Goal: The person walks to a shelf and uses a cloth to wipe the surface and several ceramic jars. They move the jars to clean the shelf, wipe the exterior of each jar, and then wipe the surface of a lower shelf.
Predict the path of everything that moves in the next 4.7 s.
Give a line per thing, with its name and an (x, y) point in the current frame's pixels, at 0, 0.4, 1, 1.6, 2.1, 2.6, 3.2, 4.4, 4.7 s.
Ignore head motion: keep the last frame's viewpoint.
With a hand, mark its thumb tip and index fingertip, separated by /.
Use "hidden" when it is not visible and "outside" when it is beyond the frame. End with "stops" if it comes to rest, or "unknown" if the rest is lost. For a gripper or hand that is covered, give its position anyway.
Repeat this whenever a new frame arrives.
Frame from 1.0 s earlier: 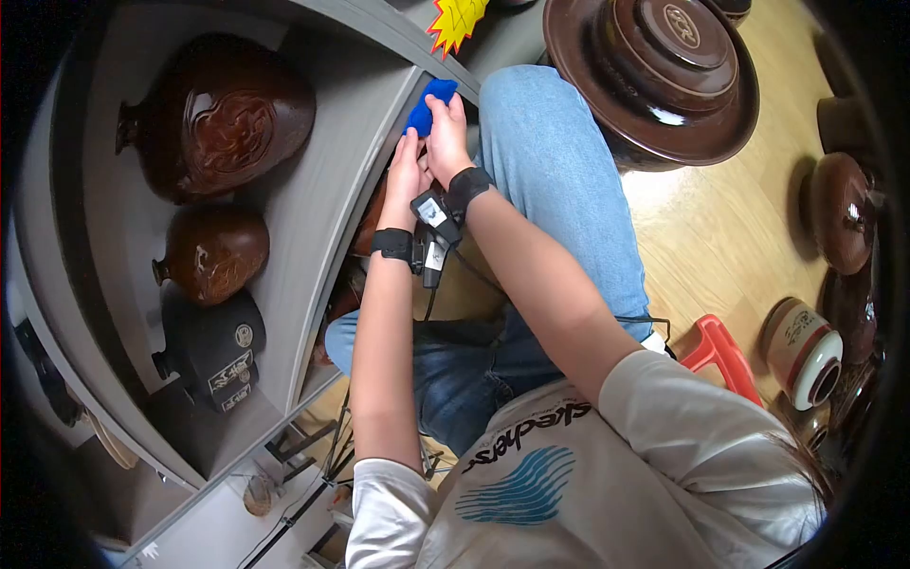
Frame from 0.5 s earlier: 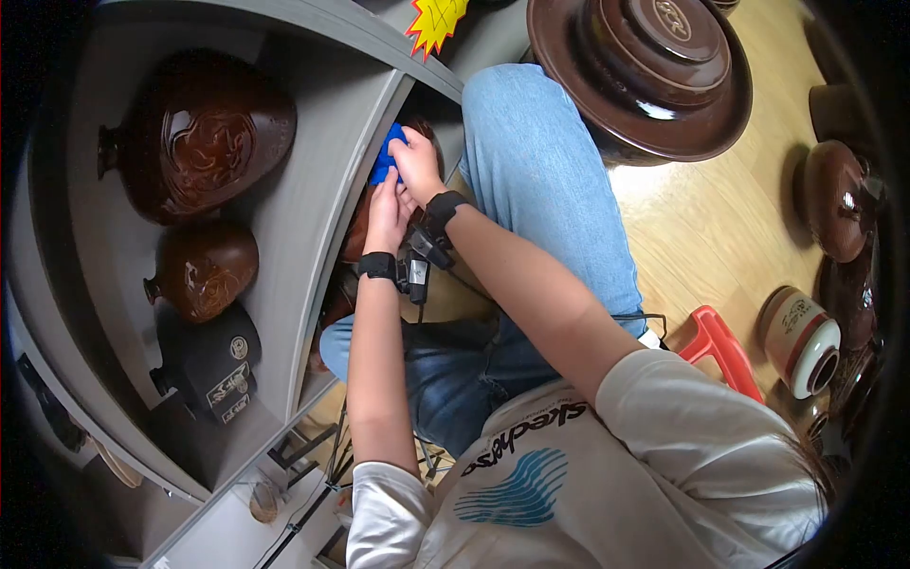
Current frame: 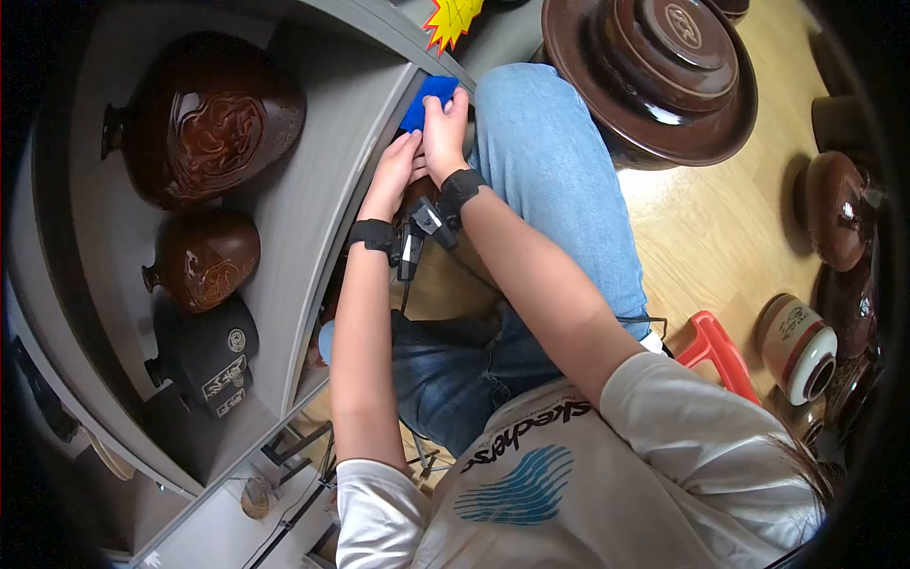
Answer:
blue cloth: (428, 102) (403, 136) (398, 180) (399, 193) (402, 186) (405, 180) (395, 163) (444, 190) (436, 162)
left hand: (416, 131)/(430, 136) (406, 155)/(418, 158) (404, 196)/(381, 191) (399, 216)/(393, 213) (409, 207)/(398, 206) (389, 210)/(381, 212) (388, 233)/(379, 201) (435, 225)/(448, 200) (429, 214)/(438, 183)
right hand: (428, 97)/(432, 88) (403, 127)/(408, 118) (410, 139)/(412, 160) (402, 162)/(413, 160) (409, 159)/(410, 154) (418, 142)/(431, 132) (382, 187)/(381, 160) (444, 185)/(433, 196) (448, 157)/(441, 157)

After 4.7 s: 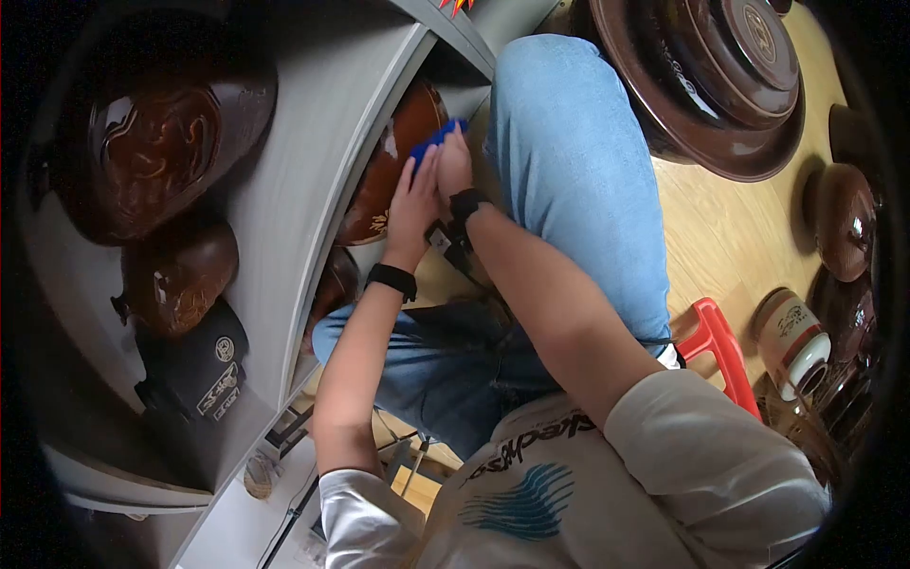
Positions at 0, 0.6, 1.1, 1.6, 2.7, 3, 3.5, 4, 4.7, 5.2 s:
blue cloth: (437, 139) (419, 185) (395, 216) (351, 255) (349, 265) (347, 258) (339, 268) (365, 247) (354, 244) (346, 242)
left hand: (429, 202)/(440, 165) (418, 233)/(427, 201) (391, 272)/(386, 246) (358, 270)/(335, 253) (353, 245)/(319, 251) (357, 244)/(312, 261) (343, 256)/(320, 264) (383, 239)/(363, 234) (332, 242)/(326, 229) (348, 237)/(344, 222)
right hand: (450, 133)/(440, 131) (426, 184)/(422, 184) (403, 212)/(427, 184) (362, 259)/(338, 248) (375, 272)/(334, 250) (382, 242)/(334, 242) (365, 256)/(330, 258) (386, 254)/(376, 249) (356, 249)/(342, 245) (366, 252)/(355, 252)

